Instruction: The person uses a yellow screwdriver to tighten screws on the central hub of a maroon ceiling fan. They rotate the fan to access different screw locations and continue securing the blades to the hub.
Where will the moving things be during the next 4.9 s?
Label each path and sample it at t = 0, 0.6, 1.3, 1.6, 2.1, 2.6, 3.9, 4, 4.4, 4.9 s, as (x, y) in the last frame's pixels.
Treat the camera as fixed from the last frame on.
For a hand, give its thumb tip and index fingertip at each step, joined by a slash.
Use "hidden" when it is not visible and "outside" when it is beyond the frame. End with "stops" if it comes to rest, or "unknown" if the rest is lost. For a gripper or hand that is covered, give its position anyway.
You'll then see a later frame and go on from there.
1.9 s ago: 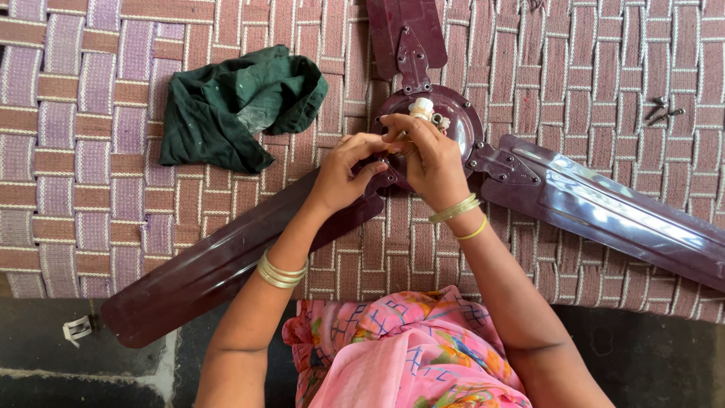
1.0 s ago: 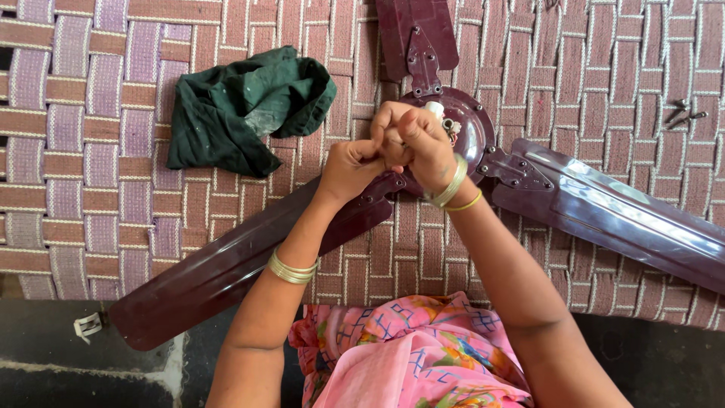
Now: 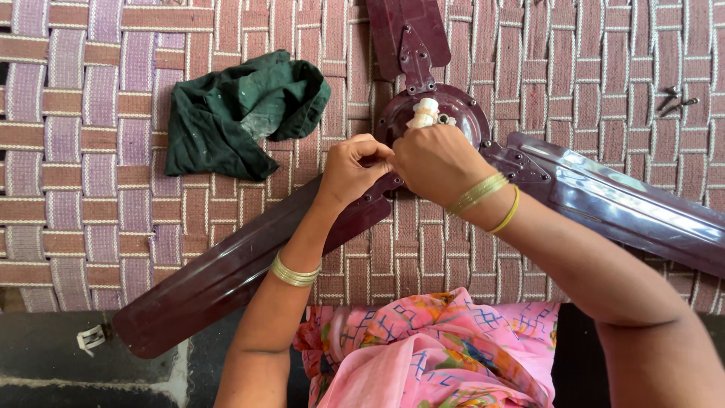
yellow screwdriver: hidden hidden hidden hidden (395, 168) (402, 176) (507, 201) (506, 206) (503, 196) (501, 179)
left hand: (395, 165)/(395, 156) (386, 191)/(369, 171) (387, 186)/(371, 170) (387, 186)/(369, 168) (390, 189)/(372, 170) (392, 188)/(372, 170) (376, 166)/(372, 162) (376, 164)/(373, 161) (387, 164)/(372, 160) (472, 198)/(458, 169)
right hand: (393, 163)/(418, 166) (395, 169)/(420, 160) (403, 162)/(409, 153) (412, 166)/(419, 156) (403, 175)/(420, 176) (407, 177)/(405, 194) (504, 206)/(514, 199) (503, 211)/(511, 204) (507, 205)/(510, 197) (516, 189)/(509, 179)

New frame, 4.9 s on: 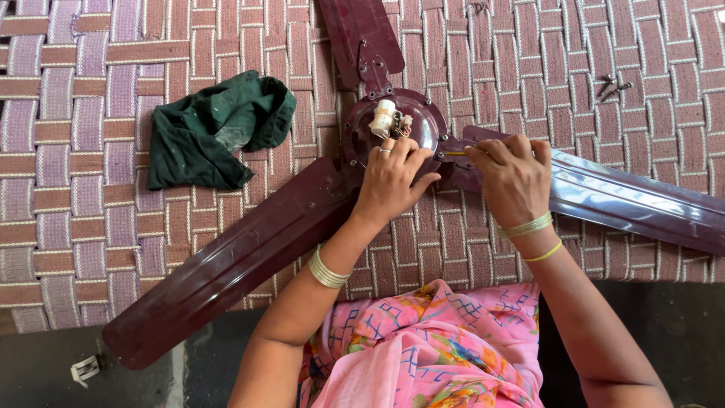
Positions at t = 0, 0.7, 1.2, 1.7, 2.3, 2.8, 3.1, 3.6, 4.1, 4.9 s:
yellow screwdriver: (462, 153) hidden hidden (452, 151) (447, 158) (441, 157) (443, 159) stops
left hand: (441, 177)/(426, 153) (439, 175)/(427, 144) (430, 160)/(425, 143) stops
right hand: (477, 160)/(469, 151) (467, 162)/(456, 143) (458, 153)/(457, 137) (466, 164)/(457, 148) (447, 155)/(458, 167) (453, 167)/(460, 168) (457, 168)/(456, 157) (458, 158)/(451, 145) (447, 173)/(459, 180) (449, 165)/(459, 162)

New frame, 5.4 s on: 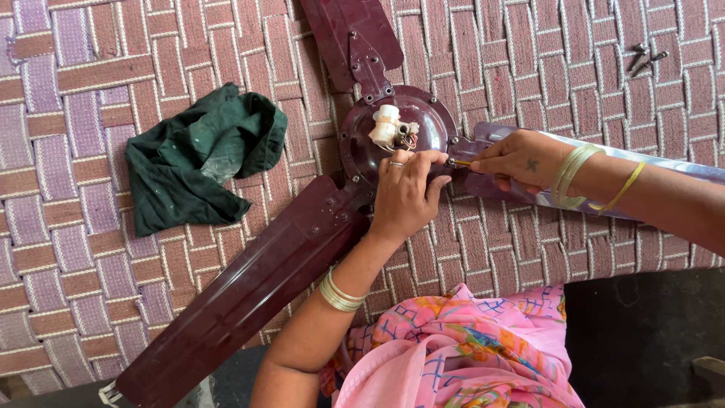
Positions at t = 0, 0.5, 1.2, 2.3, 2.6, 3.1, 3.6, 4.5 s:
yellow screwdriver: (469, 163) (473, 166) hidden hidden hidden hidden (447, 159) (441, 170)
left hand: (449, 176)/(440, 159) (448, 177)/(440, 159) (448, 180)/(437, 159) (446, 178)/(437, 156) (448, 180)/(435, 158) (447, 179)/(432, 160) (444, 180)/(429, 155) (434, 176)/(429, 155)
right hand: (473, 168)/(480, 180) (476, 178)/(469, 169) (487, 174)/(457, 158) (477, 134)/(444, 148) (478, 153)/(449, 149) (469, 184)/(470, 168) (458, 167)/(479, 169) (448, 169)/(445, 192)

